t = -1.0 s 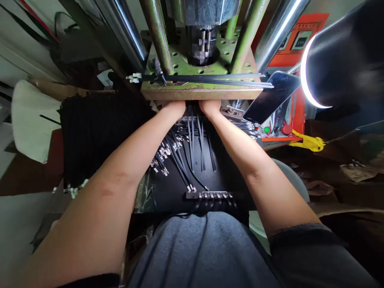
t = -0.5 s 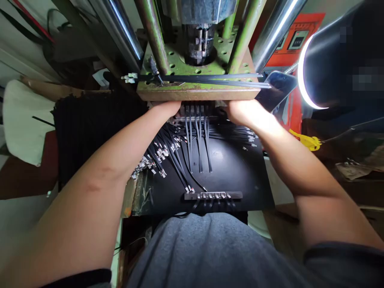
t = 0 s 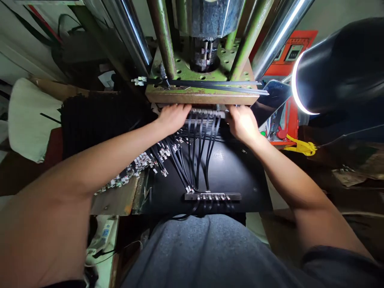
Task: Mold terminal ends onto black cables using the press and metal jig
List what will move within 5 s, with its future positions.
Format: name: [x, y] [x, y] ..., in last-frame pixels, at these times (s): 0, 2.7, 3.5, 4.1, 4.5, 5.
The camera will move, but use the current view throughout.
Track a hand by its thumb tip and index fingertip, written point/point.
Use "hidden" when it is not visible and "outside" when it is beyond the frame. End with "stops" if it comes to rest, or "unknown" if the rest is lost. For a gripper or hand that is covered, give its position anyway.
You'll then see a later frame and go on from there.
slotted metal jig bar: [204, 115] hidden [239, 158] [239, 158] [239, 158] [233, 155]
bunch of black cables: [209, 206] [200, 145] [197, 146] [200, 145] stops
right hand: [228, 121]/[225, 108] [206, 112]/[201, 105] [219, 127]/[212, 119] unknown

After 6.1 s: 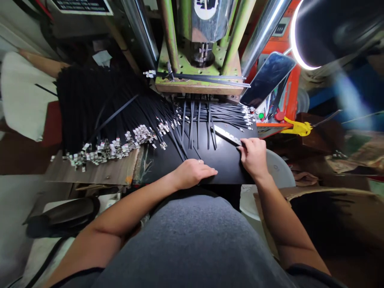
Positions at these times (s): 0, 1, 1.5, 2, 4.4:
slotted metal jig bar: [232, 138] [187, 169] [208, 173] [215, 171] [206, 172]
bunch of black cables: hidden [177, 137] [215, 143] hidden [218, 185]
few black cables with metal tips: hidden hidden hidden [194, 185] [186, 195]
left hand: [207, 171]/[218, 174] [173, 169]/[177, 156] unknown
right hand: [240, 146]/[239, 140] [187, 164]/[195, 157] [244, 156]/[243, 158] unknown

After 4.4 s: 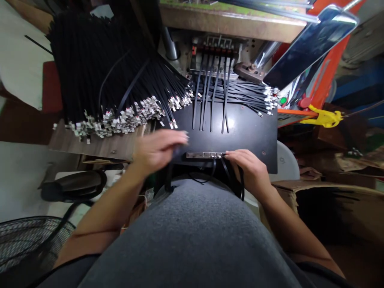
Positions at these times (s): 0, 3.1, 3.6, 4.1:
slotted metal jig bar: [213, 51] hidden [217, 58] [222, 64]
bunch of black cables: [212, 93] hidden [210, 97] [210, 107]
bunch of black cables: [225, 170] [212, 155] stops

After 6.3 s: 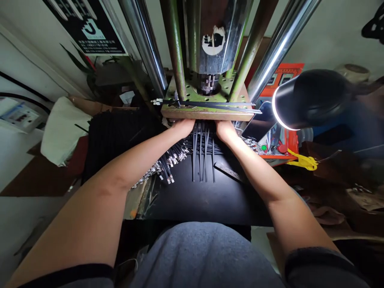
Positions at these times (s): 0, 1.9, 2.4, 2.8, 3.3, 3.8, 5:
slotted metal jig bar: [230, 174] [234, 176] [197, 206] [197, 206] [197, 206] [193, 206] [198, 204]
bunch of black cables: [204, 152] [198, 159] stops
bunch of black cables: hidden hidden hidden [166, 169] [187, 197] [216, 235] [215, 231]
left hand: [196, 122]/[198, 116] [170, 238]/[173, 237] [177, 212]/[182, 203] [152, 163]/[159, 158] [160, 220]/[171, 208] [138, 191]/[150, 186] [184, 208]/[189, 207]
right hand: [213, 121]/[209, 116] [240, 199]/[239, 190] [182, 184]/[184, 183] [178, 183]/[182, 170] unknown

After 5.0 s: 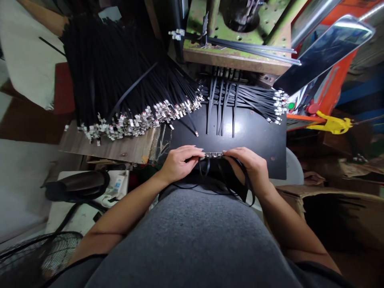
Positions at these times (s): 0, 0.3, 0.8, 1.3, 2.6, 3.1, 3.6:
slotted metal jig bar: [212, 154] [213, 155] [212, 154] [208, 155] [226, 146] stops
bunch of black cables: [221, 102] [221, 102] [221, 102] [221, 102] hidden [228, 92] [233, 124]
bunch of black cables: [240, 174] [220, 177] [225, 171] [219, 173] [235, 154] stops
left hand: [198, 157]/[203, 156] [200, 159]/[207, 158] [200, 147]/[207, 145] [138, 144]/[149, 140] unknown
right hand: [231, 159]/[224, 156] [227, 164]/[216, 161] [234, 158]/[225, 161] [231, 158]/[226, 152] unknown

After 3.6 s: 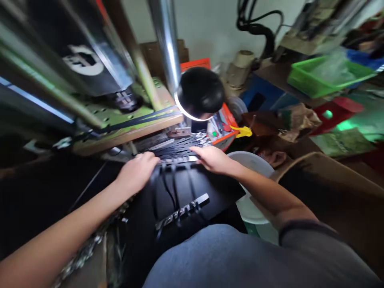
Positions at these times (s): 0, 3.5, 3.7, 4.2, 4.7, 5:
slotted metal jig bar: [177, 161] [212, 172] [203, 174] [149, 253] [149, 253] [168, 234]
bunch of black cables: hidden hidden hidden hidden [159, 193] [183, 177]
left hand: [155, 171]/[161, 169] [152, 284]/[156, 275] outside outside [110, 272]/[126, 257] [173, 229]/[176, 226]
right hand: [196, 159]/[188, 149] [229, 220]/[227, 220] [208, 184]/[208, 173] [144, 224]/[146, 218] [185, 193]/[184, 190] [208, 176]/[208, 177]

